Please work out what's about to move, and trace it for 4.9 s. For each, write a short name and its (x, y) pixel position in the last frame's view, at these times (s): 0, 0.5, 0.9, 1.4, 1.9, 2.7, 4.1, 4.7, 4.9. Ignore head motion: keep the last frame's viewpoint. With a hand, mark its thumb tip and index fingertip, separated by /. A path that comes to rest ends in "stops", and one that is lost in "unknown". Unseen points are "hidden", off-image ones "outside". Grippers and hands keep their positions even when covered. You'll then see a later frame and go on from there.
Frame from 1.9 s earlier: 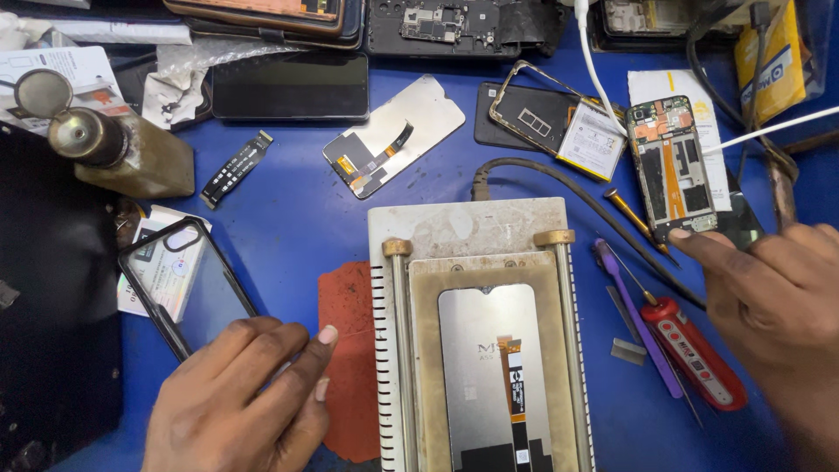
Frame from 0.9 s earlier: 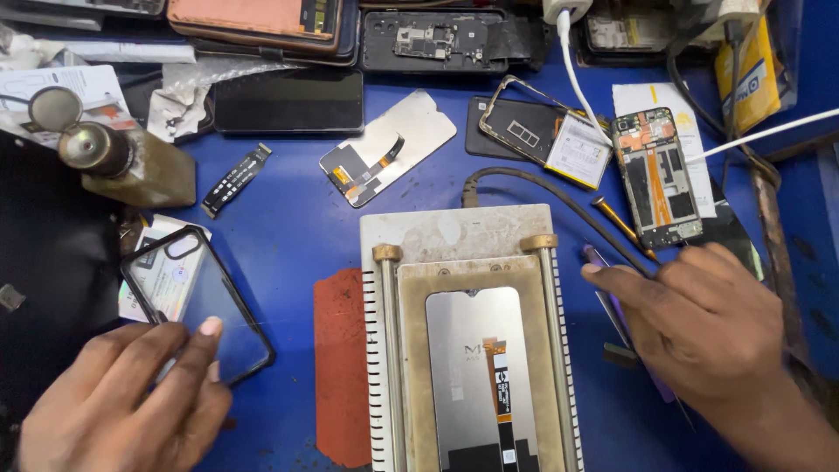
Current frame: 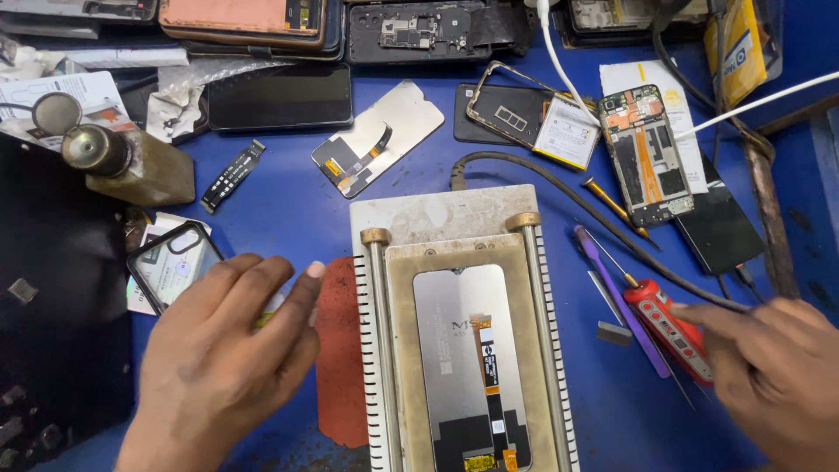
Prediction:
small wire spool with yellow label: (267, 313) (328, 306) (257, 329) (161, 427) hidden hidden hidden hidden hidden
thin cutting wire: hidden hidden hidden (393, 329) (359, 336) (415, 323) hidden hidden hidden
left hand: (302, 317)/(315, 266) (351, 323)/(364, 267) (290, 345)/(294, 295) (198, 428)/(198, 390) (171, 445)/(166, 425) (218, 363)/(219, 344) (363, 330)/(379, 295) (394, 342)/(409, 296) (376, 345)/(389, 305)
right hand: (706, 327)/(687, 306) (744, 412)/(720, 389) (700, 344)/(684, 326) (613, 287)/(600, 269) (564, 280)/(560, 260) (637, 319)/(624, 302) (700, 455)/(680, 443) (748, 451)/(719, 442) (754, 427)/(732, 415)

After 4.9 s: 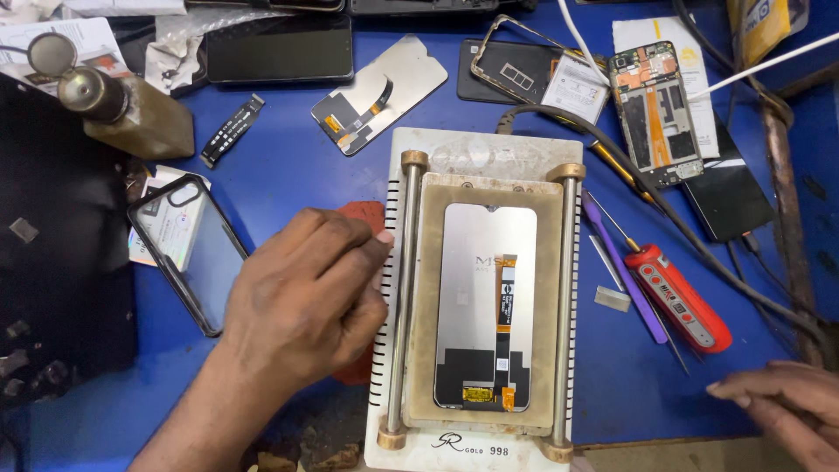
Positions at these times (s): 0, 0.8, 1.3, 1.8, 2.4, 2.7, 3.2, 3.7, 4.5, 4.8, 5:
small wire spool with yellow label: hidden hidden (253, 376) (263, 376) (276, 376) (283, 376) (265, 416) (249, 453) (148, 467) (148, 381) (143, 367)
left hand: (369, 282)/(381, 239) (282, 348)/(283, 314) (284, 347)/(283, 315) (270, 349)/(278, 305) (289, 350)/(293, 317) (315, 349)/(314, 309) (326, 366)/(334, 308) (267, 452)/(287, 394) (184, 424)/(194, 389) (178, 370)/(196, 321) (176, 351)/(189, 303)
right hand: (751, 401)/(729, 388) (714, 314)/(693, 298) (774, 219)/(737, 201) (567, 222)/(585, 207) (575, 198)/(585, 188) (624, 184)/(637, 175) (665, 171)/(683, 160) (584, 208)/(591, 192) (546, 218)/(560, 205) (570, 220)/(567, 212) (585, 227)/(567, 221)

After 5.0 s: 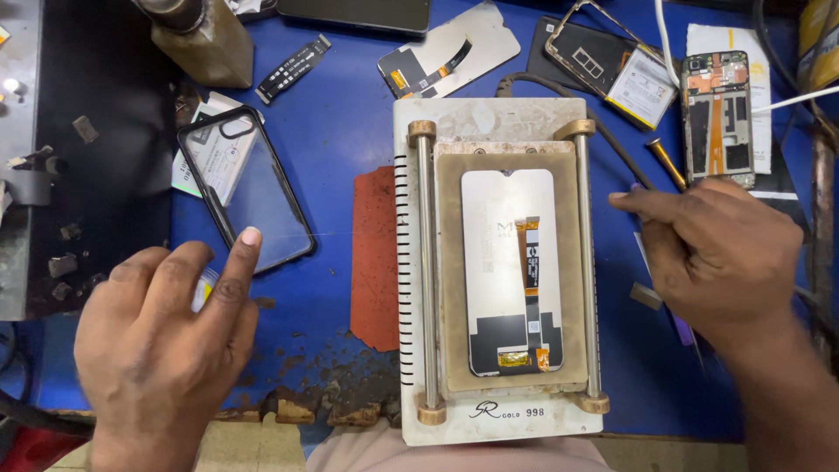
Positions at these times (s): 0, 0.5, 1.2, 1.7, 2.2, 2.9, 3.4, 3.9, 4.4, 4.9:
small wire spool with yellow label: (203, 291) (243, 274) (343, 251) (319, 275) (200, 382) (178, 338) (215, 307) (318, 270) (385, 259) (346, 281)
thin cutting wire: (433, 216) (473, 227) hidden hidden (444, 265) (414, 246) (452, 258) hidden hidden hidden
left hand: (231, 282)/(254, 233) (270, 268)/(299, 218) (365, 264)/(401, 214) (342, 292)/(376, 242) (232, 386)/(253, 336) (204, 319)/(216, 286) (245, 297)/(258, 257) (340, 271)/(367, 229) (405, 272)/(434, 221) (376, 290)/(394, 242)
right hand: (646, 202)/(630, 194) (692, 238)/(669, 228) (726, 331)/(718, 317) (738, 303)/(720, 291) (655, 215)/(647, 203) (645, 233)/(620, 222) (679, 271)/(661, 272) (705, 382)/(689, 365) (739, 450)/(705, 427) (771, 366)/(751, 351)

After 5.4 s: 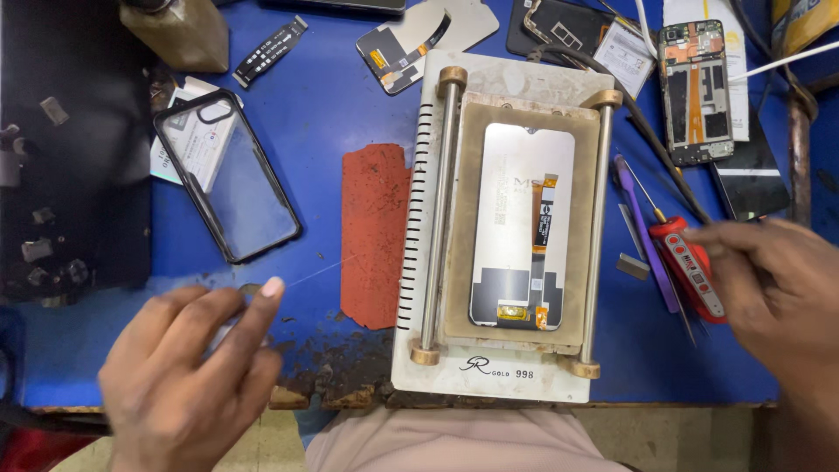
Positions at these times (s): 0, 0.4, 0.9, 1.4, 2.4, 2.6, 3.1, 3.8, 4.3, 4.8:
small wire spool with yellow label: (220, 337) (137, 400) (138, 359) (226, 284) hidden hidden hidden (96, 444) (131, 394) hidden
thin cutting wire: (452, 240) (403, 250) (408, 249) hidden hidden hidden (462, 244) hidden hidden hidden
left hand: (256, 332)/(271, 286) (174, 390)/(188, 344) (172, 351)/(188, 307) (255, 283)/(282, 243) (409, 250)/(436, 205) (391, 258)/(413, 218) (249, 338)/(264, 293) (123, 396)/(141, 366) (152, 349)/(169, 321) (292, 256)/(314, 227)
right hand: (717, 239)/(699, 230) (628, 192)/(628, 179) (645, 226)/(630, 220) (694, 323)/(685, 309) (780, 409)/(763, 398) (795, 374)/(778, 363) (731, 277)/(720, 267) (589, 225)/(596, 217) (642, 263)/(662, 273) (715, 391)/(733, 395)

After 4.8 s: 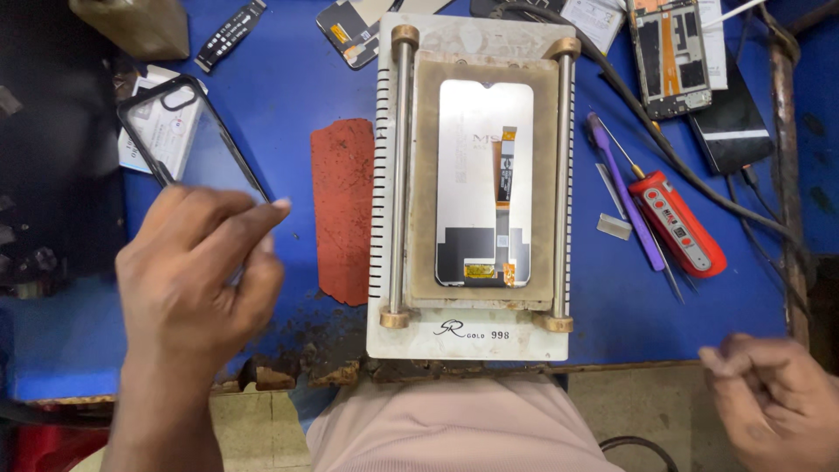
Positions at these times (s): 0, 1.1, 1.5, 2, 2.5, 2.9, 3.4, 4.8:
small wire spool with yellow label: hidden hidden (98, 435) (80, 423) (63, 411) (196, 289) hidden hidden
left hand: (262, 236)/(281, 205) (291, 263)/(307, 230) (143, 395)/(169, 356) (92, 436)/(116, 414) (104, 375)/(128, 345) (235, 265)/(258, 241) (352, 224)/(369, 207) (327, 249)/(353, 209)
right hand: (707, 357)/(725, 360) (767, 310)/(750, 295) (658, 203)/(643, 199) (566, 183)/(572, 169) (628, 228)/(636, 218) (737, 344)/(729, 322) (773, 421)/(754, 400) (664, 271)/(685, 257)

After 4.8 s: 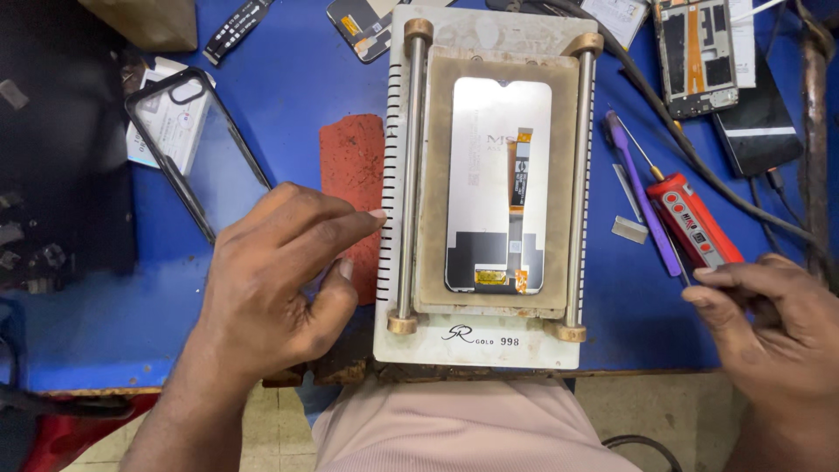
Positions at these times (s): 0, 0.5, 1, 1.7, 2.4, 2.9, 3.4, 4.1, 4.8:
left hand: (337, 264)/(365, 223) (354, 275)/(382, 215) (333, 278)/(352, 233) (177, 414)/(190, 378) (277, 299)/(294, 261) (370, 271)/(395, 233) (279, 329)/(300, 277) (140, 432)/(160, 407) (272, 298)/(296, 264)
right hand: (686, 288)/(709, 275) (748, 344)/(743, 328) (746, 287)/(749, 291) (581, 218)/(591, 208) (709, 330)/(695, 309) (761, 423)/(741, 402) (720, 299)/(719, 284) (583, 235)/(600, 216) (707, 384)/(722, 373)

